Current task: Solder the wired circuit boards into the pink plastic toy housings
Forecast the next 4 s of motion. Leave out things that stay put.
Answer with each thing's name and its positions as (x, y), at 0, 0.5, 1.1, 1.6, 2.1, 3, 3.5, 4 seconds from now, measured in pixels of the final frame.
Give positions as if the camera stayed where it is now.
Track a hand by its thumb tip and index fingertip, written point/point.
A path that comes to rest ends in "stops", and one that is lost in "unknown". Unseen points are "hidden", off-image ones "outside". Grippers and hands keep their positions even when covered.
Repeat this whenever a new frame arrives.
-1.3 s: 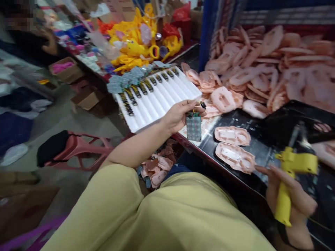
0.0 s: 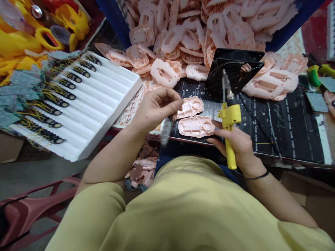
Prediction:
yellow soldering gun: (229, 120) (238, 126) (240, 153) (235, 146) (236, 147) (236, 150) (243, 148) hidden
green wired circuit board: (166, 131) (172, 138) (177, 143) (177, 143) (178, 143) (182, 145) stops
left hand: (191, 106)/(181, 108) (192, 127)/(192, 127) (191, 127)/(191, 128) (191, 124)/(191, 125) (192, 124)/(190, 126) (189, 131)/(188, 133) stops
right hand: (209, 140)/(212, 134) (219, 140)/(220, 136) (240, 162)/(249, 151) (234, 156)/(239, 155) unknown

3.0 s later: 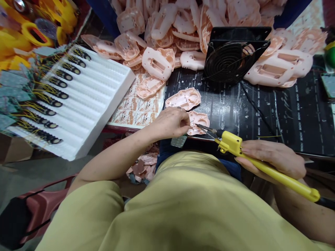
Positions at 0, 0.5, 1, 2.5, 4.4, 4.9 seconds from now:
yellow soldering gun: (235, 146) (242, 144) hidden (201, 100) (220, 114) (219, 114)
pink plastic housing: (183, 99) (183, 99) (183, 99) (183, 108) (196, 125) (195, 124)
pink plastic housing: (150, 87) (150, 87) (150, 87) (149, 87) (192, 100) (192, 100)
left hand: (186, 126)/(185, 129) (184, 126)/(183, 129) (186, 126)/(184, 129) (146, 102)/(147, 93) (94, 122)/(100, 122) (19, 121)/(18, 132)
right hand: (235, 158)/(241, 156) (243, 156)/(248, 154) unknown

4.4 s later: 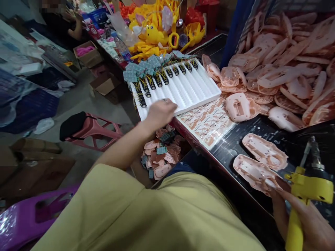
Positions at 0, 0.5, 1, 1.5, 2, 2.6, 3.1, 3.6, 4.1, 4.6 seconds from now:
yellow soldering gun: (305, 192) (305, 192) (305, 193) (316, 192) (300, 189) (304, 193) (303, 193) (310, 206) outside outside
pink plastic housing: (256, 175) (257, 174) (257, 173) (256, 170) (256, 170) (256, 170) (256, 170) (256, 170) (266, 175) (257, 173)
green wired circuit board: hidden hidden hidden (268, 175) (264, 180) (261, 178) (265, 181) (251, 168) (233, 153) (221, 143)
left hand: (175, 109)/(176, 110) (146, 83)/(137, 87) unknown

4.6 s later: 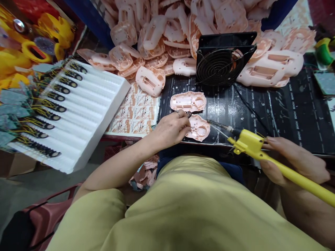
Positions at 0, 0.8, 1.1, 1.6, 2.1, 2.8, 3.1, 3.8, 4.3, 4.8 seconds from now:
yellow soldering gun: (252, 147) (232, 147) (241, 145) (245, 146) (229, 152) (230, 150) (235, 147) (250, 138) (221, 116) (254, 122)
pink plastic housing: (194, 128) (195, 127) (194, 127) (195, 126) (195, 127) (196, 127) (195, 126) (195, 127) (193, 125) (214, 128)
green wired circuit board: (155, 128) (156, 129) (156, 129) hidden hidden hidden hidden hidden (168, 129) (187, 133)
left hand: (187, 127)/(186, 129) (188, 123)/(186, 126) (189, 123)/(187, 126) (188, 122)/(188, 124) (188, 125)/(186, 129) (189, 126)/(186, 129) (189, 126)/(187, 129) (190, 126)/(187, 128) (156, 125)/(157, 126) (150, 125)/(150, 124)
right hand: (260, 154)/(273, 139) (236, 156)/(239, 158) (244, 155)/(250, 149) (246, 154)/(266, 144) (231, 162)/(234, 163) (233, 161)/(236, 161) unknown

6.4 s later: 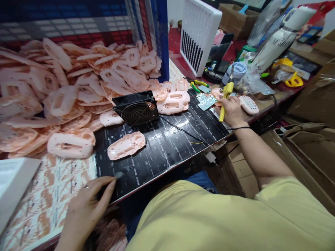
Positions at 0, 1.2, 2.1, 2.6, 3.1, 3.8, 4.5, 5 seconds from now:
yellow soldering gun: (227, 94) (230, 84) (235, 91) hidden hidden (153, 148) (152, 153) (156, 154)
pink plastic housing: (222, 96) (222, 99) (220, 98) (215, 101) stops
pink plastic housing: (126, 146) (126, 146) (126, 146) (126, 146) (138, 162) (131, 165) (127, 171) (133, 173)
pink plastic housing: (70, 146) (70, 146) (70, 146) (70, 146) (70, 146) (94, 149) (105, 176) (115, 167)
pink plastic housing: (84, 137) (84, 137) (84, 137) (84, 137) (84, 137) (95, 134) (100, 151) (105, 150)
green wired circuit board: (206, 101) (215, 92) (211, 96) stops
left hand: (110, 184)/(114, 181) (113, 182)/(115, 180) (113, 182)/(115, 181) (109, 181)/(114, 180) (127, 170)/(129, 155) (72, 145)/(84, 135) (99, 170)/(110, 161) (108, 168)/(117, 155)
right hand: (217, 106)/(217, 102) (220, 95)/(223, 92) (226, 101)/(226, 92) unknown

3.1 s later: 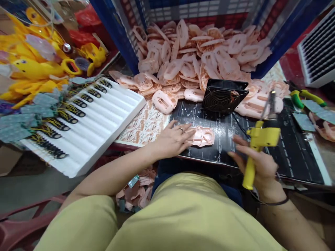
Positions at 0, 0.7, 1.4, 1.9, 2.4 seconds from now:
yellow soldering gun: hidden (217, 134) (216, 137) (216, 141) (227, 141)
pink plastic housing: (199, 137) (196, 135) (193, 138) (194, 142) (196, 144)
pink plastic housing: (163, 102) (173, 108) (171, 130) (176, 129) (179, 128)
pink plastic housing: (171, 98) (178, 99) (175, 112) (176, 113) (176, 111)
left hand: (188, 137)/(193, 127) (168, 99)/(173, 96) (173, 124)/(179, 123) (174, 127)/(182, 121) (175, 127)/(178, 119)

